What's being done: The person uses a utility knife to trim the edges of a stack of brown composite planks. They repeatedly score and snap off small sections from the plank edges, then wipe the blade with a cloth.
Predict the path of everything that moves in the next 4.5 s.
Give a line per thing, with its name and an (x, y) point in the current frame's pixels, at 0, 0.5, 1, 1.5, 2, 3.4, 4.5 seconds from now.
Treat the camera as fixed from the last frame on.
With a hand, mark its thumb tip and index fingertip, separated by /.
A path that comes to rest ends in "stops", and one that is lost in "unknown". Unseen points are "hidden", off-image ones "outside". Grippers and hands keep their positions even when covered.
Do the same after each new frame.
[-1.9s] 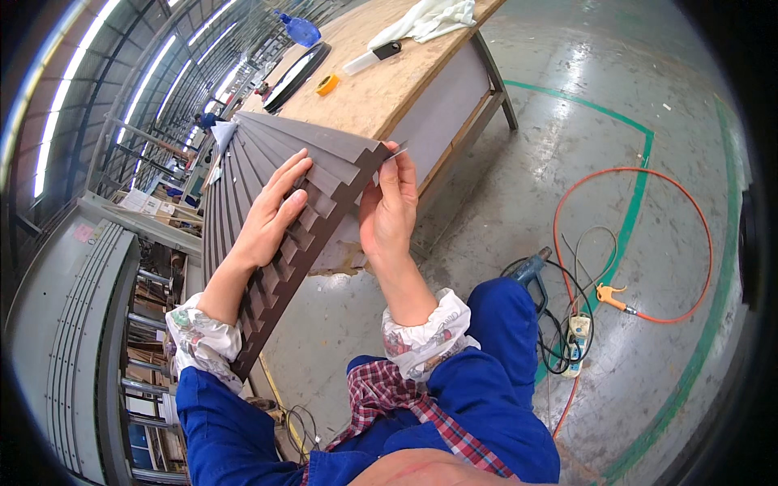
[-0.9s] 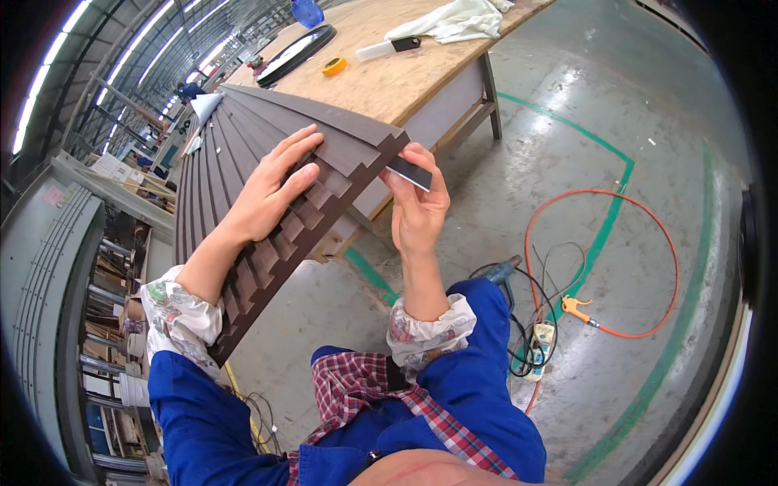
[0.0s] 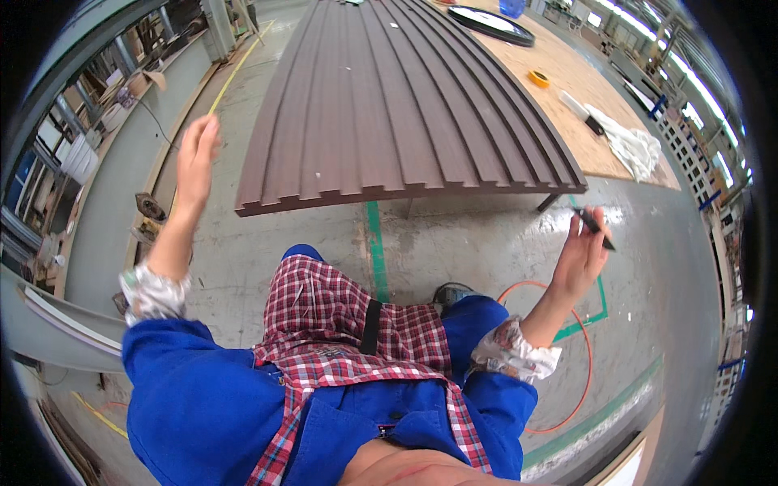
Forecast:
black utility knife blade: (594, 228) (474, 266) (432, 266) (439, 271) (438, 274) (437, 228) (428, 233)
left hand: (216, 125)/(225, 119) (306, 214)/(344, 207) (352, 213)/(359, 213) (360, 226)/(369, 209) (336, 242)/(351, 208) (296, 137)/(315, 125) (343, 148)/(352, 148)
right hand: (598, 238)/(597, 224) (481, 270)/(492, 262) (442, 269)/(455, 262) (447, 274)/(460, 267) (446, 277)/(459, 270) (425, 221)/(433, 220) (419, 226)/(426, 220)

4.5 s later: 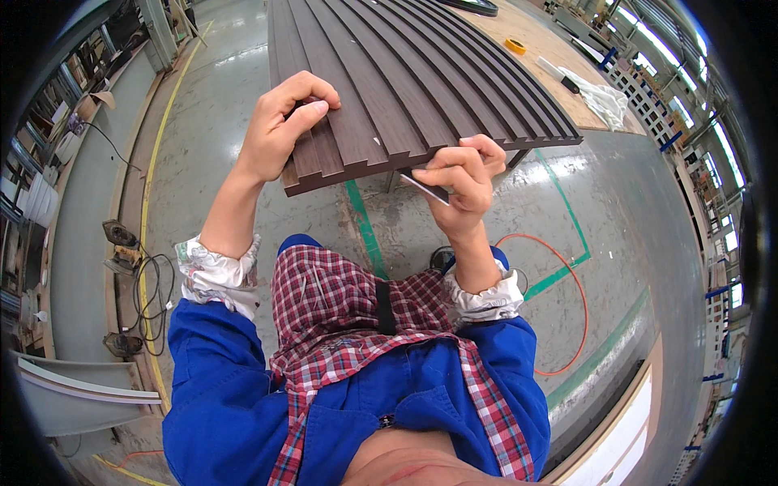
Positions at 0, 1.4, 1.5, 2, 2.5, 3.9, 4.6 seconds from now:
black utility knife blade: (424, 186) (401, 200) (422, 194) (396, 197) (500, 219) hidden (675, 159)
white wiping cloth: (604, 103) (604, 103) (604, 103) (604, 103) (604, 103) (609, 113) (648, 176)
left hand: (320, 106)/(329, 107) (337, 109)/(347, 106) (337, 109)/(347, 106) (342, 108)/(351, 106) (347, 107)/(334, 119) (370, 92)/(354, 106) (455, 247)/(473, 231)
right hand: (412, 181)/(420, 173) (410, 198)/(401, 191) (420, 192)/(415, 187) (394, 199)/(391, 189) (480, 213)/(488, 214) (616, 126)/(614, 130) (687, 151)/(684, 144)

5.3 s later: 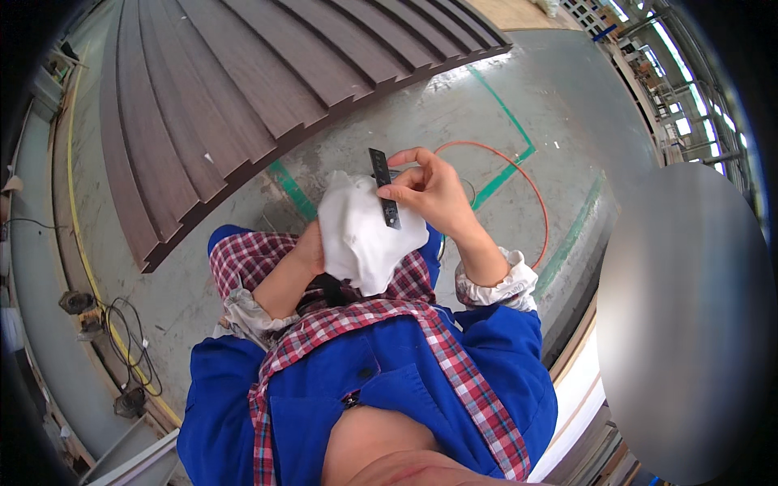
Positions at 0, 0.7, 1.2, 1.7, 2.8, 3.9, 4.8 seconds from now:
black utility knife blade: (384, 188) (339, 190) (327, 183) (331, 187) (343, 201) (347, 194) (367, 190)
white wiping cloth: (362, 234) (344, 219) (345, 216) (333, 206) (337, 225) (340, 230) (307, 189)
left hand: (339, 201)/(366, 193) (318, 205)/(331, 190) (316, 204)/(327, 187) (323, 207)/(326, 184) (325, 205)/(343, 198) (339, 224)/(342, 212) (279, 174)/(294, 161)
right hand: (383, 191)/(392, 164) (383, 215)/(383, 205) (413, 197)/(416, 185) (368, 234)/(365, 221) (378, 248)/(385, 249) (365, 239)/(364, 232) (379, 223)/(380, 231)

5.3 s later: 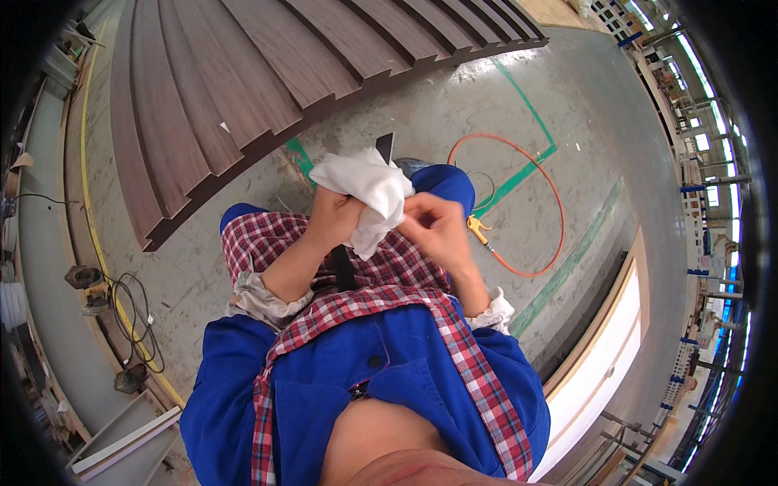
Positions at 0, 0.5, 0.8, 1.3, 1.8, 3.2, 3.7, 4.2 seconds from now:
black utility knife blade: (385, 158) (405, 164) (424, 159) (402, 165) (397, 233) (413, 129) (403, 154) (328, 137)
white wiping cloth: (368, 192) (376, 205) (373, 205) (377, 205) (405, 165) outside stops
left hand: (370, 191)/(376, 172) (382, 204)/(387, 182) (376, 205)/(384, 183) (384, 203)/(393, 181) (415, 172)/(417, 147) unknown
right hand: (396, 211)/(396, 206) (401, 170)/(410, 185) (455, 137)/(456, 157) (399, 157)/(413, 171) (412, 207)/(403, 195) (401, 145)/(373, 128) (402, 160)/(353, 113) (340, 157)/(319, 113)

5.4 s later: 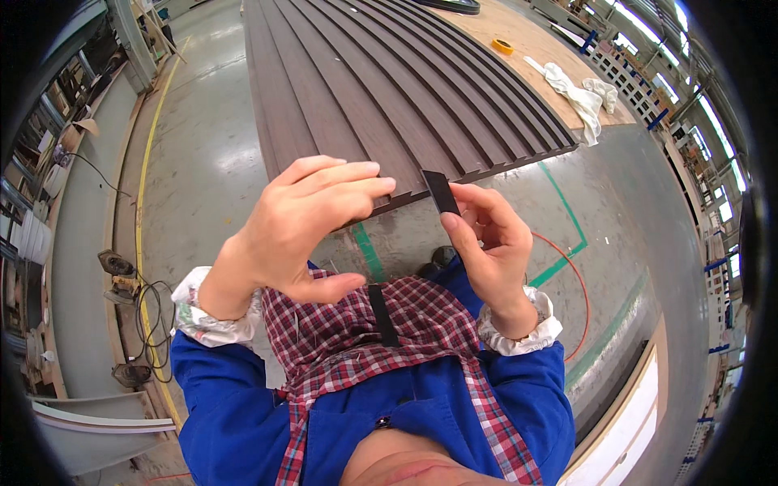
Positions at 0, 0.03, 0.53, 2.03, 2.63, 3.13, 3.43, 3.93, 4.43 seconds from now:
black utility knife blade: (446, 203) (447, 203) (448, 200) (467, 205) (460, 200) (454, 201) (450, 200) (443, 217) (442, 222)
left hand: (358, 268)/(359, 216) (359, 270)/(367, 211) (352, 274)/(360, 226) (380, 148)/(397, 137) (380, 147)/(395, 138) (390, 148)/(390, 139) (380, 149)/(392, 137) (374, 148)/(391, 137) (366, 153)/(387, 138)
right hand: (444, 218)/(450, 188) (446, 218)/(451, 189) (446, 217)/(453, 186) (477, 216)/(466, 185) (476, 222)/(463, 189) (471, 217)/(458, 187) (463, 216)/(452, 186) (461, 252)/(450, 220) (456, 251)/(446, 226)

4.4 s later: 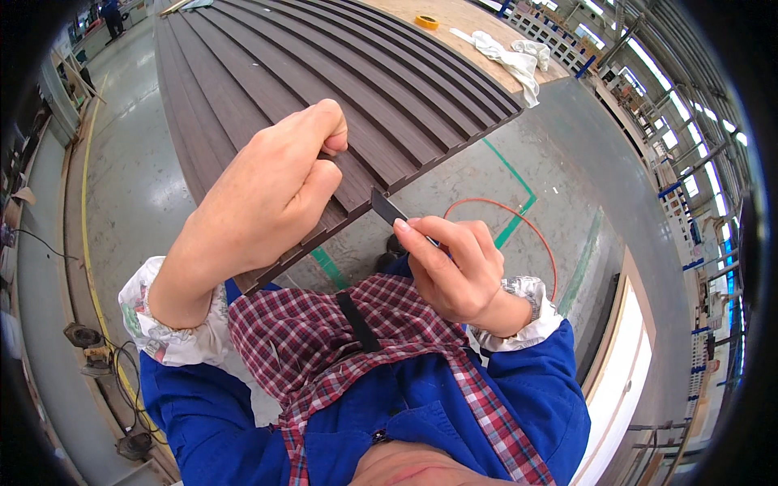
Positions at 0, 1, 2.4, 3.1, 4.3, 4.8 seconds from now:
black utility knife blade: (400, 221) (417, 227) (458, 229) (447, 227) (414, 221) (399, 222)
left hand: (304, 167)/(323, 144) (344, 192)/(335, 154) (345, 207)/(364, 190) (313, 215)/(327, 179) (290, 259)/(273, 259) (313, 250)/(308, 264)
right hand: (421, 248)/(407, 226) (440, 248)/(431, 230) (455, 238)/(460, 223) (441, 235)/(451, 216) (405, 233)/(414, 206) (398, 230)/(403, 203)

